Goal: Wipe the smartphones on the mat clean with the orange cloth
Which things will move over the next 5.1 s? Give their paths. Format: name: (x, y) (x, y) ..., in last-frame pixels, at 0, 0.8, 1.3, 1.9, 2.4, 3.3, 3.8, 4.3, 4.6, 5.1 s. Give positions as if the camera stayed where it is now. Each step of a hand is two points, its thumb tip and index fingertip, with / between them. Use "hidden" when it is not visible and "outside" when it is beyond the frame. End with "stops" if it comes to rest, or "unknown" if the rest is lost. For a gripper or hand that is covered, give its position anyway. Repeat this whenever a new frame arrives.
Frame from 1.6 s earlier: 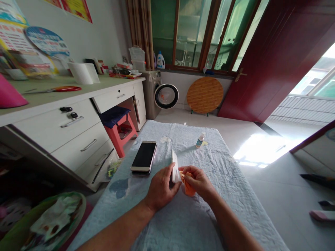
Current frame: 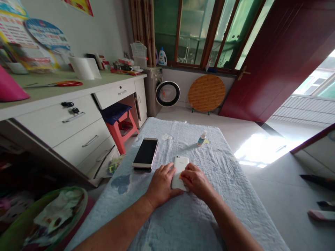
orange cloth: (182, 178) (187, 166) (178, 169) (185, 161) (183, 162) (186, 160) (187, 159) (181, 157) (184, 158) (188, 158)
right hand: (183, 177)/(181, 181) (188, 165)/(185, 167) (180, 170)/(177, 171) (187, 164)/(183, 164) (184, 166)/(180, 162) (176, 161)/(175, 162) (189, 159)/(186, 162) (181, 156)/(180, 158) (176, 156)/(174, 158) (189, 157)/(188, 160)

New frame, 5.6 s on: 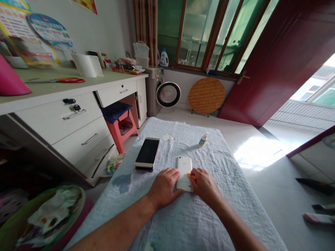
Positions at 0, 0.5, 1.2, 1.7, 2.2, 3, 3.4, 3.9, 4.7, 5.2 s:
orange cloth: (189, 176) (189, 184) (180, 157) (184, 157) (184, 160) hidden hidden hidden hidden hidden
left hand: (187, 192)/(183, 178) (187, 192)/(183, 178) (186, 193)/(182, 176) (186, 193)/(183, 176) (185, 193)/(182, 176) (185, 193)/(182, 177) (185, 192)/(177, 161) (180, 187)/(175, 158) (186, 192)/(179, 171) (186, 193)/(186, 173)
right hand: (192, 175)/(191, 179) (192, 182)/(191, 186) (181, 156)/(181, 160) (185, 155)/(185, 159) (185, 157)/(184, 160) (178, 156)/(176, 158) (177, 163)/(175, 166) (176, 184)/(175, 186) (179, 163)/(177, 167) (180, 155)/(180, 159)

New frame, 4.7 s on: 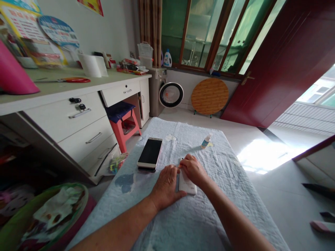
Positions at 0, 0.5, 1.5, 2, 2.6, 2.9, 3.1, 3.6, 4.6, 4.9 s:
orange cloth: hidden hidden (192, 179) (192, 181) (191, 183) (190, 185) hidden hidden hidden (193, 189)
left hand: (188, 194)/(182, 173) (188, 195)/(189, 175) (187, 194)/(187, 176) (187, 194)/(187, 176) (186, 194)/(186, 176) (186, 195)/(186, 176) (185, 193)/(186, 172) (183, 192)/(187, 173) (185, 193)/(186, 176) (183, 194)/(186, 176)
right hand: (181, 165)/(180, 168) (183, 156)/(183, 160) (194, 178)/(193, 183) (193, 189)/(191, 195) (186, 184)/(183, 188) (192, 182)/(190, 187) (183, 180)/(182, 186) (182, 188)/(179, 193) (188, 188)/(187, 194) (195, 188)/(194, 193)

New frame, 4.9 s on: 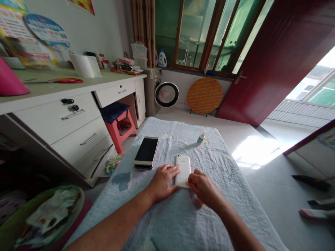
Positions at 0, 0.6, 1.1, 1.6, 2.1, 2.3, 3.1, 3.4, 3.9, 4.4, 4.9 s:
orange cloth: (188, 183) (188, 181) (189, 182) hidden hidden hidden (187, 183) (182, 178) (184, 183) (185, 187) (178, 185)
left hand: (180, 189)/(182, 172) (180, 188)/(182, 172) (180, 188)/(182, 172) (180, 188)/(182, 172) (180, 188)/(182, 172) (180, 188)/(182, 172) (178, 189)/(183, 172) (177, 188)/(182, 171) (173, 188)/(182, 172) (172, 187)/(181, 172) (175, 186)/(182, 171)
right hand: (190, 182)/(190, 187) (190, 179)/(189, 184) (189, 181)/(190, 187) (188, 181)/(186, 187) (186, 179)/(185, 185) (188, 180)/(186, 185) (184, 172)/(182, 174) (181, 174)/(180, 178) (177, 184)/(176, 187) (187, 185)/(185, 185) (178, 183)/(177, 182)

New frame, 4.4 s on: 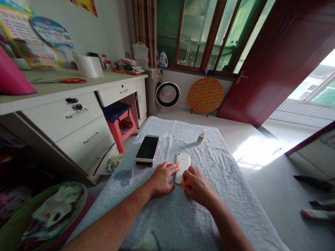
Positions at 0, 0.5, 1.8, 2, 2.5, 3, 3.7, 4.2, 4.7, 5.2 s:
orange cloth: (185, 184) (178, 182) (192, 174) (193, 164) (191, 170) (193, 181) (187, 157) (178, 155) stops
left hand: (172, 184)/(181, 169) (175, 183)/(182, 168) (180, 186)/(182, 169) stops
right hand: (186, 182)/(184, 182) (178, 180)/(177, 179) (190, 163)/(188, 162) (192, 155)/(190, 156) (193, 169)/(191, 171) (195, 184)/(193, 187) (188, 157)/(186, 160) (179, 156)/(177, 159) (178, 155)/(174, 158) (175, 160)/(174, 161)

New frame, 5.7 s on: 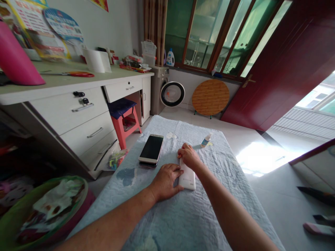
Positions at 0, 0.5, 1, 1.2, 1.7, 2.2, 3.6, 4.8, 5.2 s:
orange cloth: (180, 156) (186, 155) (189, 156) (183, 158) (182, 169) (180, 183) (193, 180) (206, 173) (211, 173)
left hand: (184, 190)/(185, 173) (183, 189)/(186, 173) (183, 190)/(186, 172) (183, 189)/(184, 165) (181, 187)/(182, 160) (182, 187)/(182, 164) (182, 187)/(184, 172) (183, 174)/(182, 163) (184, 179)/(182, 165)
right hand: (180, 155)/(178, 157) (188, 155)/(185, 156) (191, 156)/(187, 156) (185, 158)/(181, 158) (178, 175)/(176, 176) (182, 182)/(178, 185) (193, 181)/(190, 180) (203, 164)/(206, 163) (192, 170)/(191, 168)

